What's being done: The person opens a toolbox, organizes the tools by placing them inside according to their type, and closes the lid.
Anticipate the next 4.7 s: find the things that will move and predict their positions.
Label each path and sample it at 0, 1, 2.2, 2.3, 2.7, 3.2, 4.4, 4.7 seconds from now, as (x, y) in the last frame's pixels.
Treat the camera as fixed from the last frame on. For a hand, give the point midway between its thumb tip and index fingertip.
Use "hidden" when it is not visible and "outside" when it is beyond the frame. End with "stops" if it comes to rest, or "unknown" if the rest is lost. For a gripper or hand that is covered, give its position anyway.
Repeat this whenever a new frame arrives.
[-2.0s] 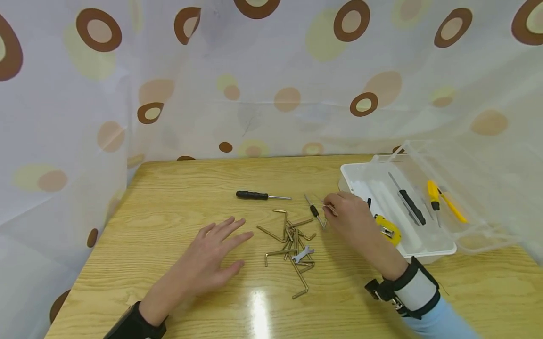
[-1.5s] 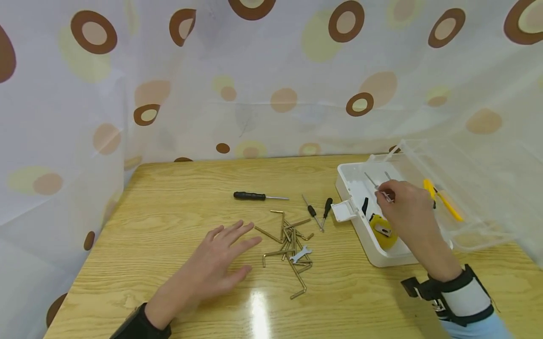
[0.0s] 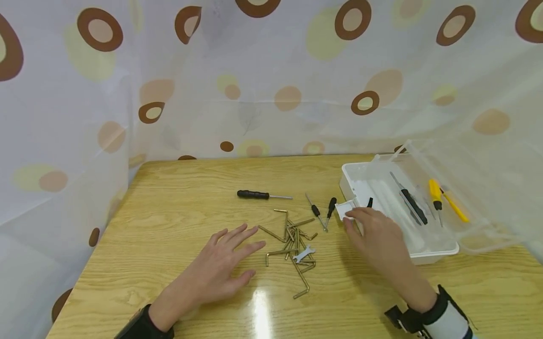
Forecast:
small black screwdriver: (316, 211) (321, 239) (360, 205) (371, 201) (417, 195) (424, 199) (420, 204) (420, 204)
short black screwdriver with rounded handle: (331, 209) (331, 209) (331, 209) (331, 209) (331, 209) (331, 209) (325, 235) (320, 246)
left hand: (268, 253) (264, 255) (266, 250) (268, 251) (276, 259) (277, 261) (271, 261) (270, 258)
right hand: (350, 216) (327, 250) (361, 207) (371, 202) (412, 196) (419, 200) (334, 255) (330, 247)

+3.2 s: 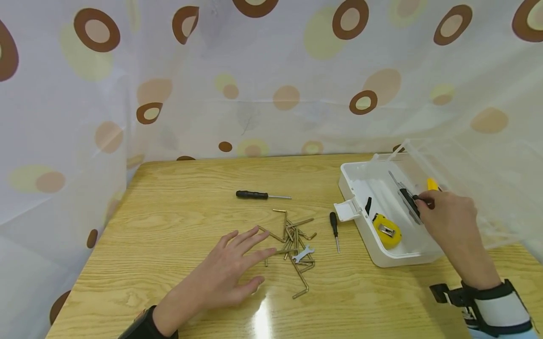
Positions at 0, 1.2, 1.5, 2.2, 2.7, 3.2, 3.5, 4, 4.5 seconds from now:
short black screwdriver with rounded handle: (334, 226) (326, 235) (321, 246) (335, 228) (396, 189) (412, 188) stops
left hand: (276, 261) (270, 261) (270, 259) (256, 242) (263, 241) (272, 251) (273, 253) (271, 254) (268, 257)
right hand: (418, 199) (333, 254) (329, 247) (340, 228) (395, 190) (411, 189) (411, 190) (348, 188) (268, 192)

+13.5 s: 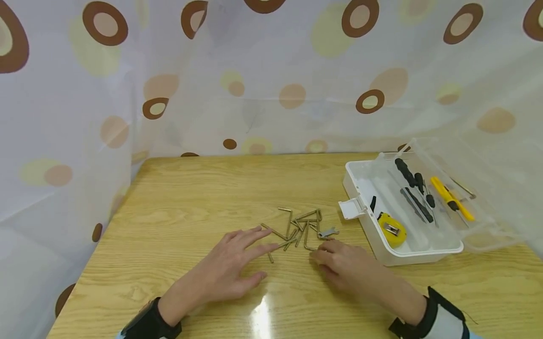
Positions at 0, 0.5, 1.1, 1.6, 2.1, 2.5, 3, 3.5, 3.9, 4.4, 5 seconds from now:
brass hex key: (306, 238) (311, 246) (321, 258) (343, 228) (402, 189) (466, 175) (481, 188) (454, 169) stops
brass hex key: (331, 239) (331, 239) (331, 239) (331, 239) (331, 239) (331, 239) (331, 239) (331, 239) (331, 239) (328, 239) (334, 255)
left hand: (279, 256) (280, 255) (270, 246) (255, 236) (270, 245) (277, 254) (282, 262) (281, 262) (278, 259) (274, 257) (274, 257)
right hand: (320, 254) (323, 256) (331, 254) (352, 231) (406, 198) (468, 183) (487, 193) (474, 180) (425, 173) (335, 239) (345, 258)

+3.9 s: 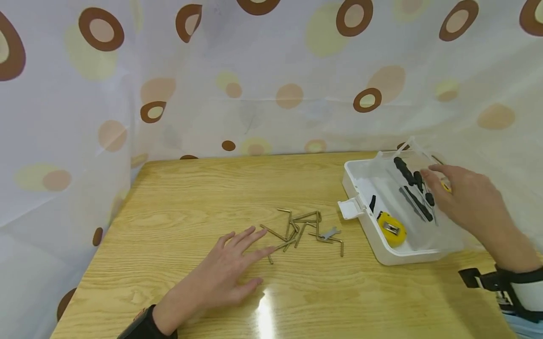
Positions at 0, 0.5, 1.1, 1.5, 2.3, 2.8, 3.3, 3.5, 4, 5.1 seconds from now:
brass hex key: (330, 239) (324, 239) (332, 256) (338, 262) (347, 234) (386, 199) (472, 175) (484, 174) (469, 187) (483, 194)
left hand: (276, 260) (272, 258) (272, 258) (271, 259) (269, 255) (276, 246) (303, 271) (306, 279) (304, 280) (263, 240)
right hand: (423, 171) (334, 239) (344, 258) (354, 265) (359, 240) (397, 210) (478, 184) (492, 182) (480, 186) (327, 259)

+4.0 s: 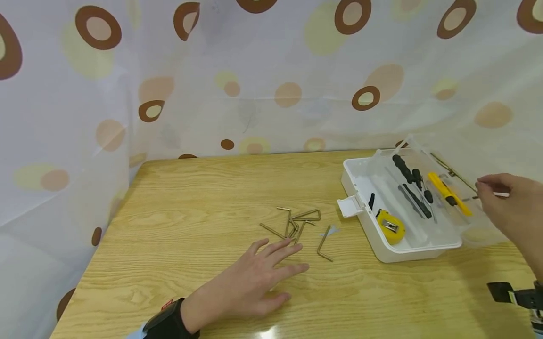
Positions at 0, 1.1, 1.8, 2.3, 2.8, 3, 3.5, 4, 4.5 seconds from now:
brass hex key: (467, 184) (481, 191) stops
brass hex key: (322, 242) (323, 237) (321, 249) (321, 249) (323, 236) (323, 230) (353, 213) (393, 192) (450, 178)
left hand: (304, 278) (262, 238) stops
right hand: (477, 184) (327, 257) (337, 262) (335, 250) (340, 243) (344, 240) (367, 225) (408, 205) (462, 190)

